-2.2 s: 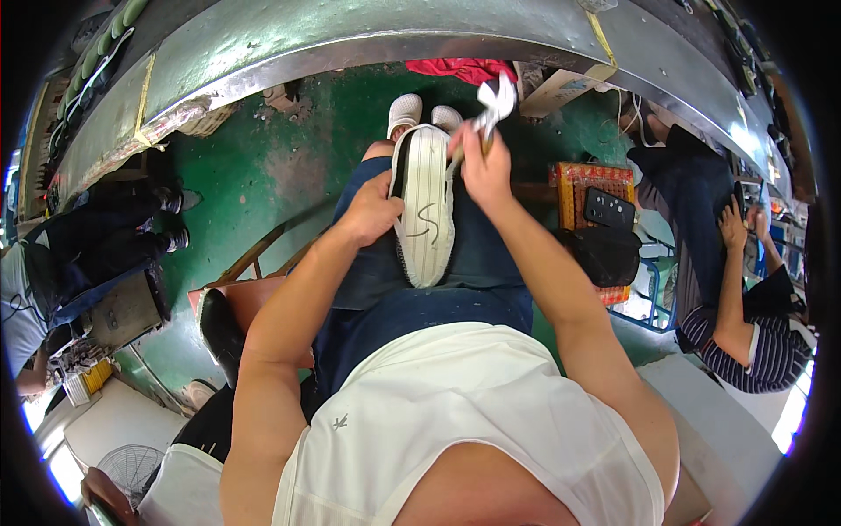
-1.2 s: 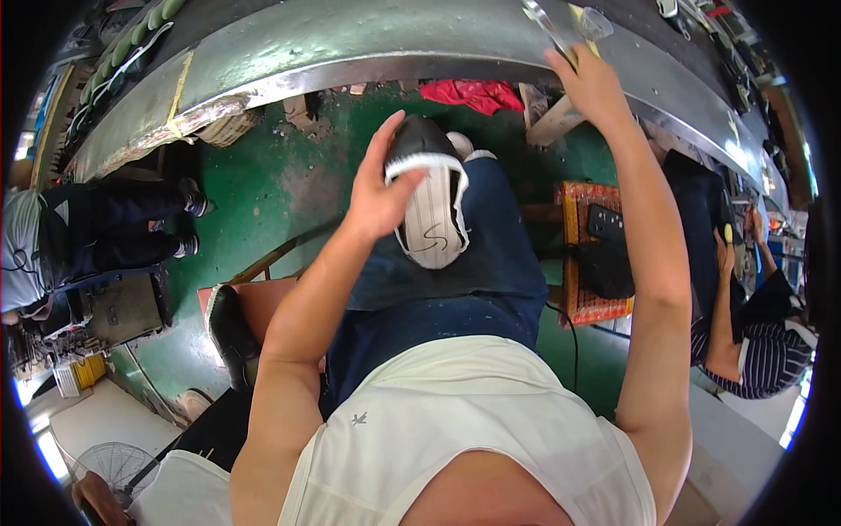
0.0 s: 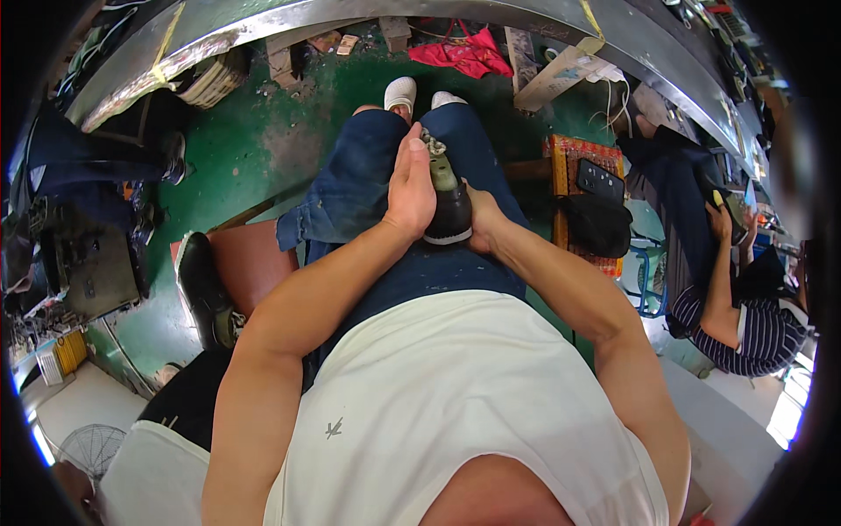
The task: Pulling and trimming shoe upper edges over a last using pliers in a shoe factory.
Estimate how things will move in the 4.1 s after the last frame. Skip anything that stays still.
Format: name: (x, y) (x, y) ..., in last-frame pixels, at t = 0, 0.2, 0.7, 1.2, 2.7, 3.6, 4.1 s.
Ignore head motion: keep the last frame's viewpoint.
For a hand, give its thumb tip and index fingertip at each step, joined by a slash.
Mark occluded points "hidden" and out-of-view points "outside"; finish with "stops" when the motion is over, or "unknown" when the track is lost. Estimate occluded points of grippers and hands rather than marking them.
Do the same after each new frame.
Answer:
black shoe on green last with white insole: (447, 197) (449, 204) (478, 168) (434, 134) (425, 125) (422, 115) (414, 98)
left hand: (413, 139)/(421, 123) (420, 146)/(429, 128) (486, 161)/(453, 100) (439, 163)/(411, 93) (450, 175)/(419, 111) (434, 150)/(405, 85) (421, 105)/(400, 75)
right hand: (459, 178)/(435, 192) (467, 190)/(441, 198) (489, 165)/(474, 169) (459, 101)/(455, 97) (436, 101)/(423, 86) (437, 140)/(422, 69) outside

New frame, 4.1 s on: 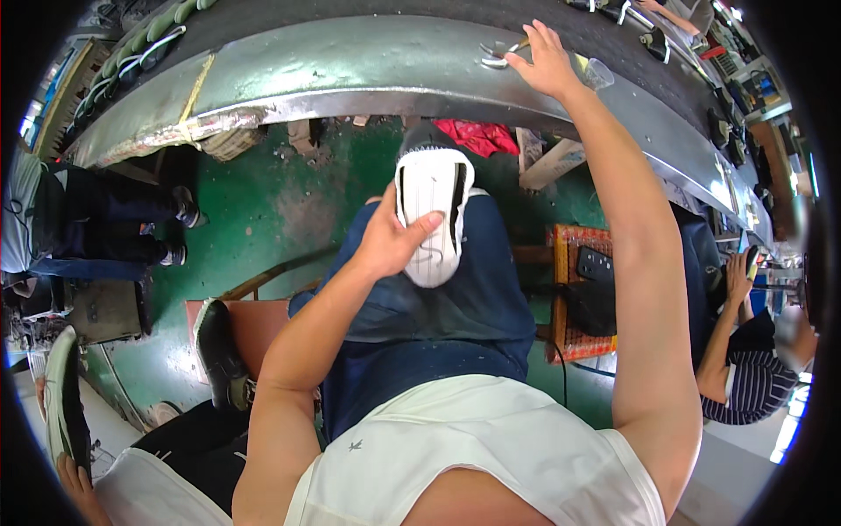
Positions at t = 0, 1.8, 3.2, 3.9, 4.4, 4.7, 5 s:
black shoe on green last with white insole: (431, 205) (453, 260) (451, 254) (452, 258) (445, 239) (451, 225) (479, 213)
metal lasting pliers: (515, 54) (467, 280) (469, 220) (472, 282) (519, 274) (510, 275) (519, 276)
left hand: (438, 216)/(418, 179) (435, 297)/(431, 246) (444, 267)/(448, 232) (443, 305)/(419, 249) (405, 279)/(399, 216) (455, 240)/(431, 197) (488, 221)/(465, 179)
right hand: (505, 54)/(520, 23) (493, 295)/(486, 274) (476, 238)/(491, 241) (475, 295)/(486, 298) (522, 284)/(509, 289) (516, 283)/(498, 289) (523, 285)/(505, 291)

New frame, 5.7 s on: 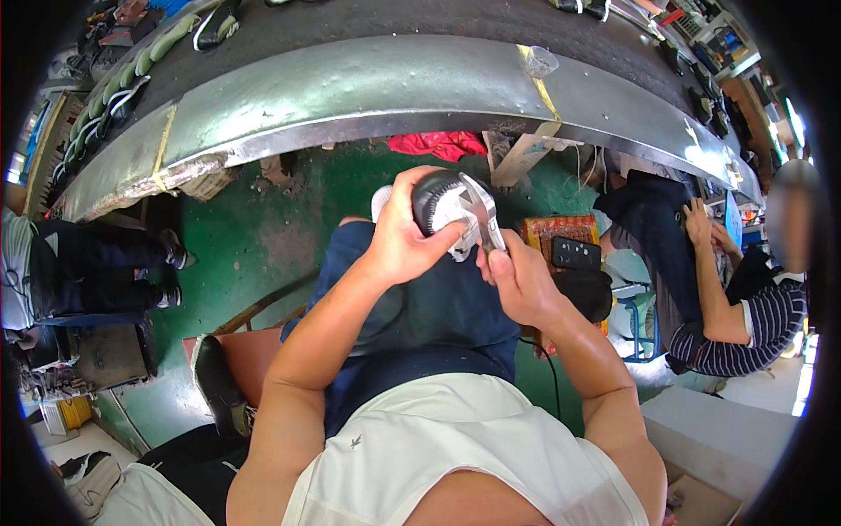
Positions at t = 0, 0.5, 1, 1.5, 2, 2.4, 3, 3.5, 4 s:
black shoe on green last with white insole: (451, 210) (433, 269) (425, 277) (437, 277) (425, 270) (426, 271) (423, 275) (428, 273) (424, 279)
metal lasting pliers: (486, 230) (508, 242) (461, 284) (472, 262) (448, 265) (465, 275) (454, 241) (448, 284) (450, 297)
left hand: (461, 226)/(437, 170) (455, 222)/(430, 191) (407, 267)/(405, 256) (429, 254)/(413, 269) (414, 243)/(420, 237) (426, 242)/(425, 237) (431, 249)/(417, 245) (441, 248)/(432, 249) (428, 254)/(411, 248)
right hand: (500, 255)/(491, 241) (506, 268)/(500, 256) (470, 310)/(477, 307) (473, 286)/(484, 300) (448, 293)/(458, 301) (475, 293)/(457, 303) (461, 265)/(474, 275) (477, 302)/(467, 273) (461, 311)/(465, 303)

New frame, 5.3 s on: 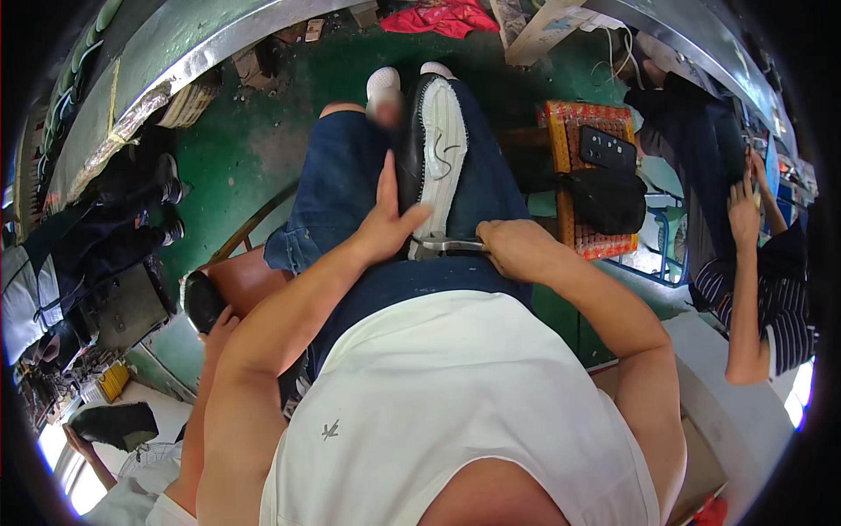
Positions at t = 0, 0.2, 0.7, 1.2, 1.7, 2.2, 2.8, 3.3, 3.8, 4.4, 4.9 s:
black shoe on green last with white insole: (435, 164) (435, 167) (408, 151) (338, 3) (309, 6) (306, 25) (315, 23) outside outside stops
metal lasting pliers: (465, 245) (492, 236) (507, 197) (504, 214) (491, 198) stops
small black heel insert: hidden hidden hidden hidden hidden hidden hidden (510, 14) outside outside outside
left hand: (426, 210)/(389, 155) (428, 218)/(389, 166) (388, 194)/(380, 144) (259, 22)/outside (233, 17)/outside (240, 36)/outside (257, 36)/(317, 6) outside outside (178, 75)/(194, 56) (184, 85)/(204, 71)
right hand: (490, 250)/(492, 242) (503, 256)/(506, 243) (498, 209)/(502, 223) (489, 245)/(496, 219) (460, 186)/(463, 163) (321, 84)/(294, 54) (353, 89)/(343, 54) (490, 17)/outside outside outside outside

